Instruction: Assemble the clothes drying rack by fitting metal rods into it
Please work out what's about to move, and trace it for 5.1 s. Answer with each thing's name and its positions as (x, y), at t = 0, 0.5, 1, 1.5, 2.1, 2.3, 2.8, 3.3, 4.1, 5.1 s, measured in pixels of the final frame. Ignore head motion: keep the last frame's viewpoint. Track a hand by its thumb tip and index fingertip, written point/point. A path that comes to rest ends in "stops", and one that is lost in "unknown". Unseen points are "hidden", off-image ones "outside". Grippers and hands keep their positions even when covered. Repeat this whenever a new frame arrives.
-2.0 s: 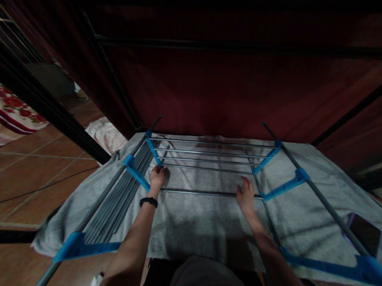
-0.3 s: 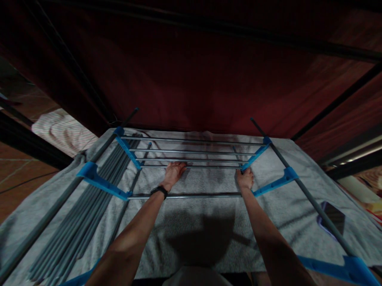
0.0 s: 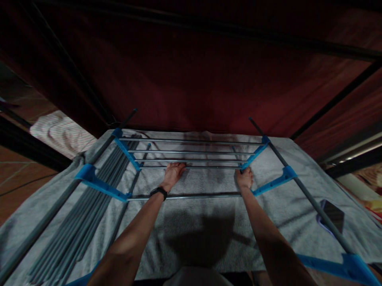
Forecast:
left hand: (185, 169)/(186, 168) (185, 169)/(186, 168) (185, 169)/(186, 168) (185, 169)/(185, 168) (185, 168)/(186, 168) (185, 169)/(186, 168) (183, 171)/(186, 166) (179, 176)/(183, 167) (171, 172)/(175, 166) (171, 168)/(172, 168)

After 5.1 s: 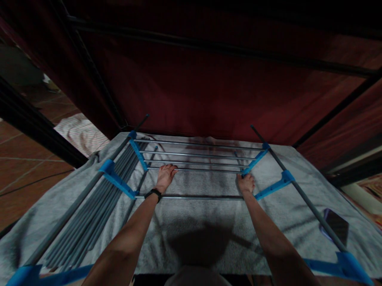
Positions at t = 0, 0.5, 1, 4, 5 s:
gray metal rod: hidden hidden hidden (172, 88) (197, 199)
left hand: (176, 170)/(177, 169) (177, 170)/(178, 169) (175, 172)/(178, 167) (151, 108)/(148, 113) (181, 206)/(185, 203)
right hand: (240, 176)/(246, 177) (240, 177)/(245, 176) (231, 187)/(231, 181) stops

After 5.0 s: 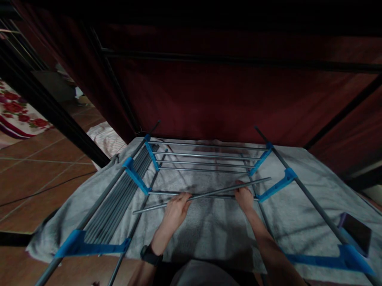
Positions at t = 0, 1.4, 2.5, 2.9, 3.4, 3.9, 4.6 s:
gray metal rod: (203, 195) (197, 205) (201, 196) (202, 194) (208, 189) (208, 183) (206, 177)
left hand: (189, 201)/(192, 200) (192, 208)/(197, 203) (197, 200)/(201, 196) (198, 197)/(202, 193) (201, 191)/(204, 188) (202, 185)/(204, 182) (201, 179)/(206, 175)
right hand: (237, 189)/(235, 183) (253, 196)/(253, 198) (257, 195)/(257, 196) (260, 191)/(260, 192) (275, 181)/(271, 181) (279, 177)/(274, 177) (284, 189)/(295, 189)

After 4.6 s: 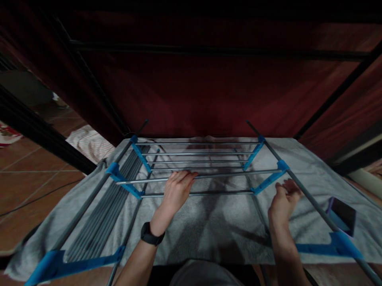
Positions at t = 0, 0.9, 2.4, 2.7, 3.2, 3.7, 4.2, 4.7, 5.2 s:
gray metal rod: (199, 176) (199, 173) (207, 173) (206, 171) (204, 168) (206, 168) (205, 168) (205, 169) (204, 172)
left hand: (194, 179)/(199, 174) (195, 176)/(201, 173) (112, 183)/(121, 164) (112, 179)/(120, 163) (121, 171)/(126, 160) (126, 174)/(131, 161) (141, 180)/(140, 169) (126, 168)/(130, 168) (126, 167)/(126, 166)
right hand: (277, 182)/(288, 181) (274, 178)/(281, 173) (230, 177)/(224, 171) stops

